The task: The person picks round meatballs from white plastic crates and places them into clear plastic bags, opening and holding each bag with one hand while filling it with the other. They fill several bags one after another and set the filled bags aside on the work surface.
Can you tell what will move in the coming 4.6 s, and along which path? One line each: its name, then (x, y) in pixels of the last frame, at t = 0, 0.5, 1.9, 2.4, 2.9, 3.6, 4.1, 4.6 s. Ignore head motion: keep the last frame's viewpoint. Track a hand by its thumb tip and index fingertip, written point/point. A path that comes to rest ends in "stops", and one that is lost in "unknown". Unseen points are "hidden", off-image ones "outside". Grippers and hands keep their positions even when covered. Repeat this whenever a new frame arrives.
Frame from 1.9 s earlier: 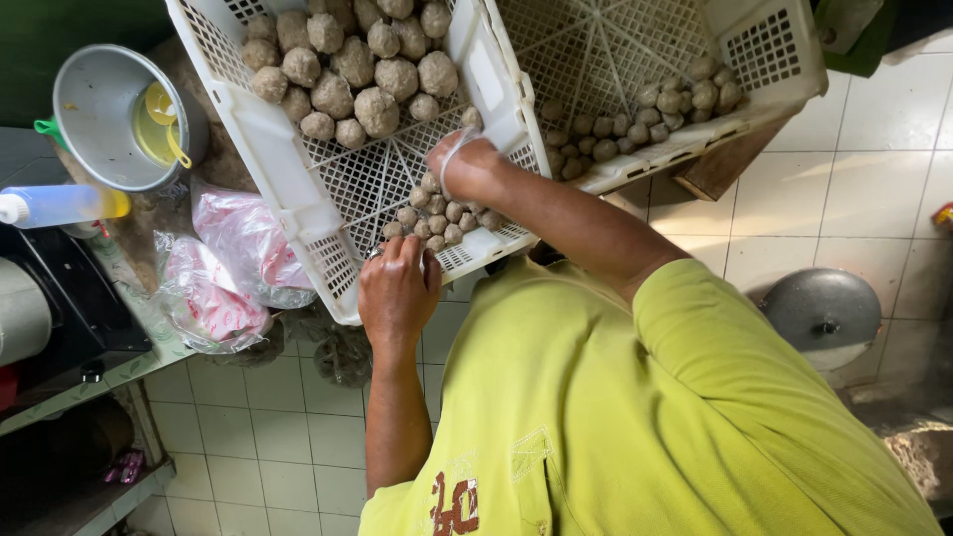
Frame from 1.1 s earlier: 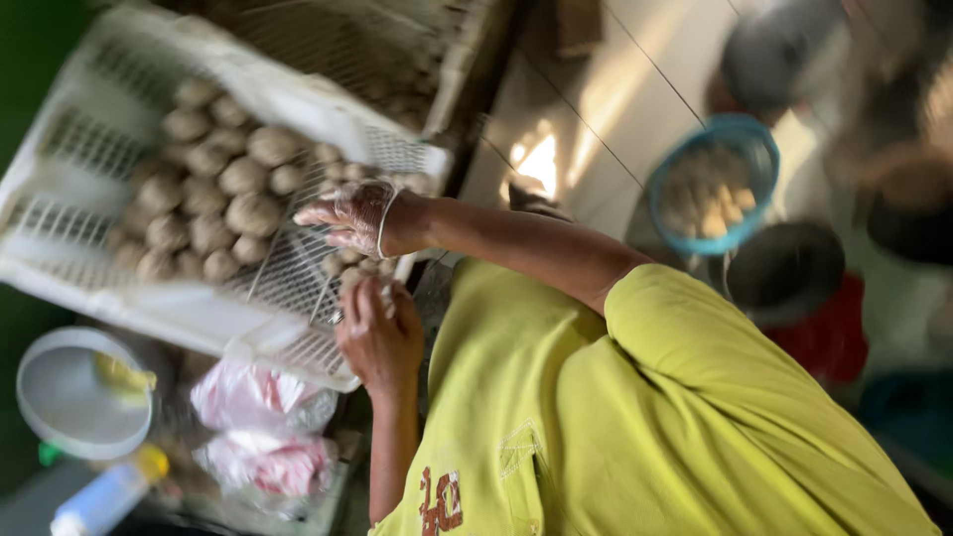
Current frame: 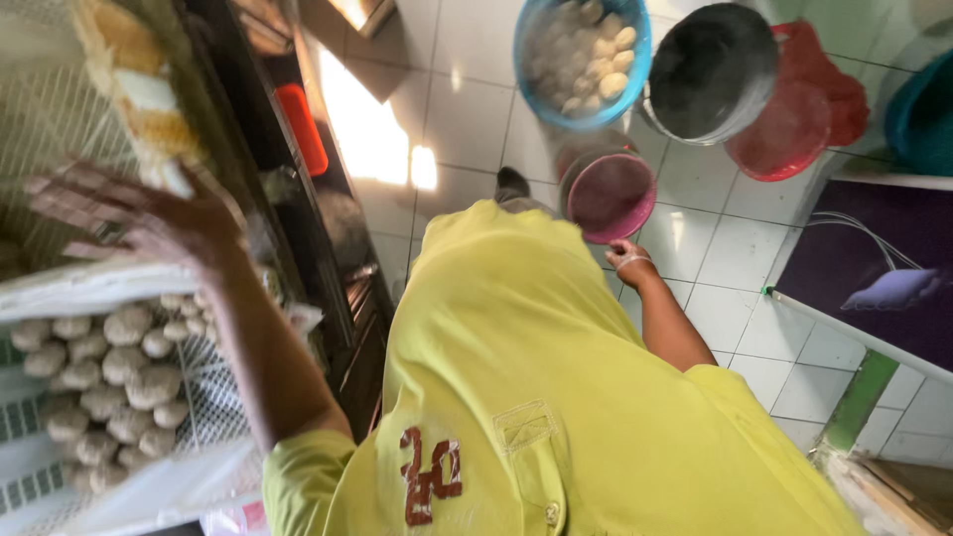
left hand: (169, 149)/(74, 170) (216, 119)/(72, 118) (281, 111)/(193, 77) (430, 198)/(402, 187) (468, 157)/(446, 145) (447, 94)/(427, 86) (467, 87)/(456, 96) (526, 41)/(497, 15)
right hand: (594, 243)/(600, 232) (614, 209)/(621, 201) (546, 174)/(552, 155) (519, 92)/(506, 69) (590, 89)/(587, 70) (627, 152)/(634, 148) (620, 148)/(622, 151) (619, 110)/(629, 103)

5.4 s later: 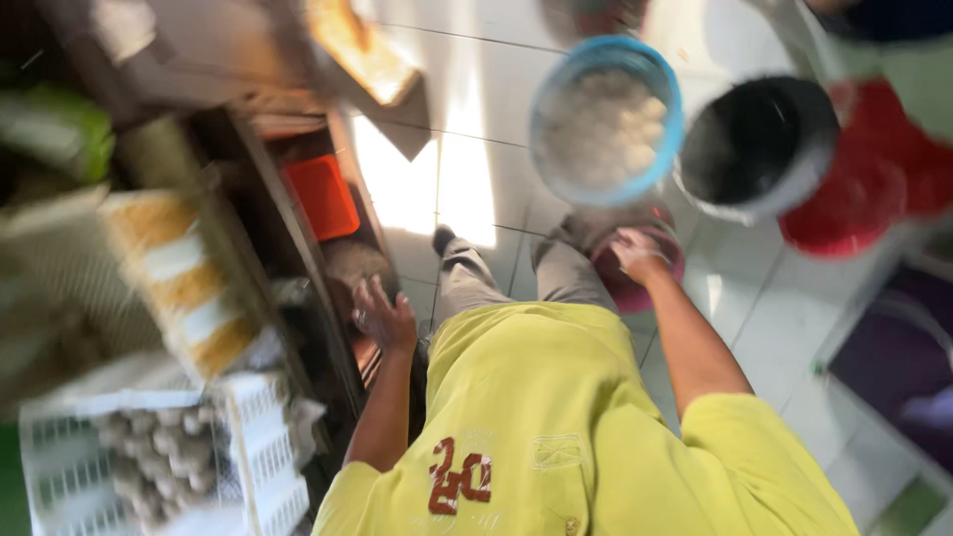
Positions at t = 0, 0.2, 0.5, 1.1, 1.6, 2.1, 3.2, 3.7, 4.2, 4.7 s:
left hand: (403, 280)/(366, 252) (312, 302)/(294, 290) (203, 425)/(179, 427) (269, 432)/(269, 443) (265, 436)/(264, 449) (256, 433)/(257, 450) (268, 418)/(209, 394) (268, 378)/(221, 336) (294, 349)/(249, 313) (166, 300)/(123, 298)
right hand: (597, 235)/(604, 214) (595, 238)/(603, 229) (533, 265)/(540, 250) (400, 244)/(404, 226) (143, 196)/(142, 191) (230, 255)/(218, 251) (487, 239)/(521, 178) (500, 248)/(547, 209) (526, 254)/(566, 231) (557, 254)/(582, 233)

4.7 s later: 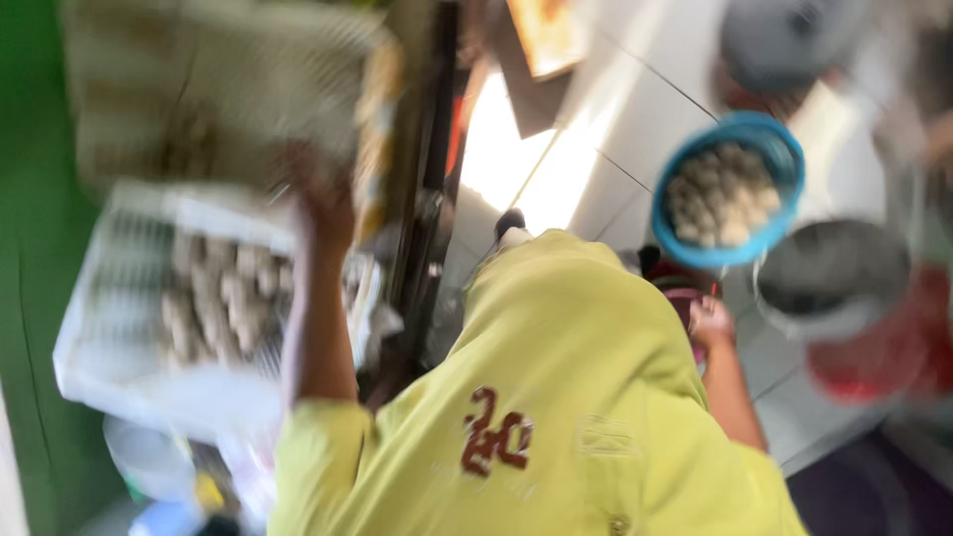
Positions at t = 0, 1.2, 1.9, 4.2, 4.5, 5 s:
blue plastic colander: (728, 189) (728, 189) (735, 202) (421, 165) (295, 249) (231, 317)
batch of large steaming meatballs: (722, 197) (722, 197) (730, 206) (437, 106) (329, 205) (300, 261)
left hand: (358, 157)/(316, 134) (672, 227)/(666, 174) (815, 131)/(790, 115) (260, 372)/(250, 361) (137, 406)/(127, 396) outside/(1, 428)
right hand: (683, 289)/(709, 282) (771, 293)/(773, 292) (756, 246)/(740, 251) outside (376, 79)/(354, 66) (325, 146)/(314, 161)

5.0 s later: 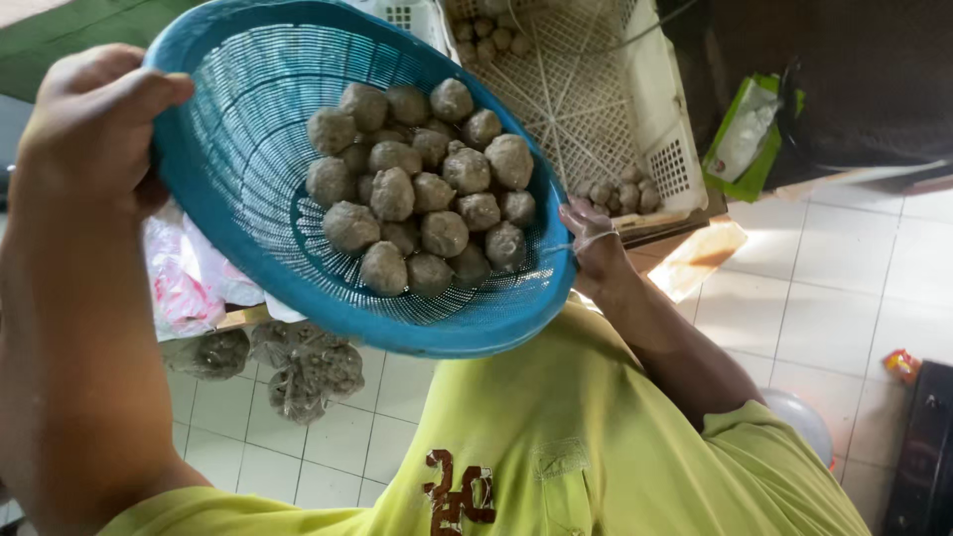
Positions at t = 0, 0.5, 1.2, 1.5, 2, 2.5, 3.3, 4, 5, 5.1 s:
blue plastic colander: (365, 182) (391, 149) (426, 127) (430, 130) (425, 147) (400, 177) (728, 468) (619, 528) (643, 489) (643, 489)
batch of large steaming meatballs: (423, 186) (479, 128) (539, 125) (562, 125) (569, 159) stops
left hand: (176, 80)/(185, 74) (223, 125)/(221, 125) (295, 184)/(284, 185) (299, 188)/(287, 190) (295, 161)/(280, 162) (282, 67)/(268, 66) (510, 281)/(496, 231) (479, 291)/(472, 254) (386, 252)/(362, 229) (392, 254)/(370, 232)
right hand: (566, 204)/(545, 195) (567, 179)/(532, 177) (562, 205)/(540, 199) (562, 210)/(539, 204) (567, 213)/(541, 215) (556, 239)/(533, 235) outside outside (601, 462)/(613, 458) (607, 456)/(619, 453)

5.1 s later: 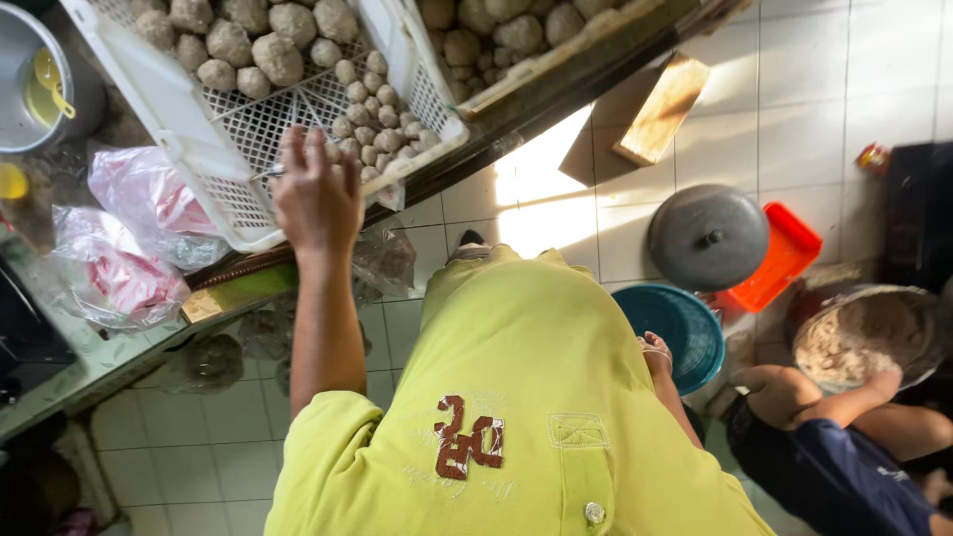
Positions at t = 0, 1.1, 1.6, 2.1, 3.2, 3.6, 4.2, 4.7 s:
left hand: (345, 149)/(310, 130) (334, 159)/(299, 151) (328, 160)/(296, 155) (323, 161)/(299, 163) stops
right hand: (629, 317)/(640, 313) (578, 17)/outside outside outside outside outside (524, 24)/outside outside

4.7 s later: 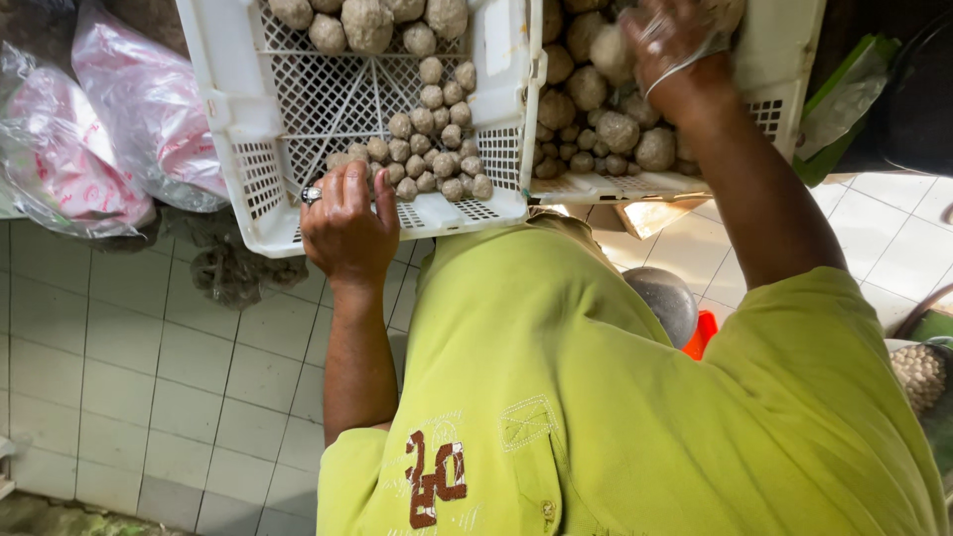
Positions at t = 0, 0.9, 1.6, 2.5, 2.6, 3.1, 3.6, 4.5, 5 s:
left hand: (382, 173)/(361, 165) (372, 177)/(354, 165) (359, 185)/(346, 171) (361, 183)/(348, 172) (361, 183)/(349, 172) (365, 182)/(353, 172) (368, 183)/(357, 174) (380, 185)/(371, 174) (161, 231)/(144, 220)
right hand: (641, 56)/(628, 19) (629, 71)/(628, 37) (602, 146)/(587, 137) (563, 131)/(561, 130) (559, 117)/(561, 118) (605, 94)/(623, 94) (576, 160)/(555, 153) (591, 141)/(583, 119) (616, 107)/(622, 100)

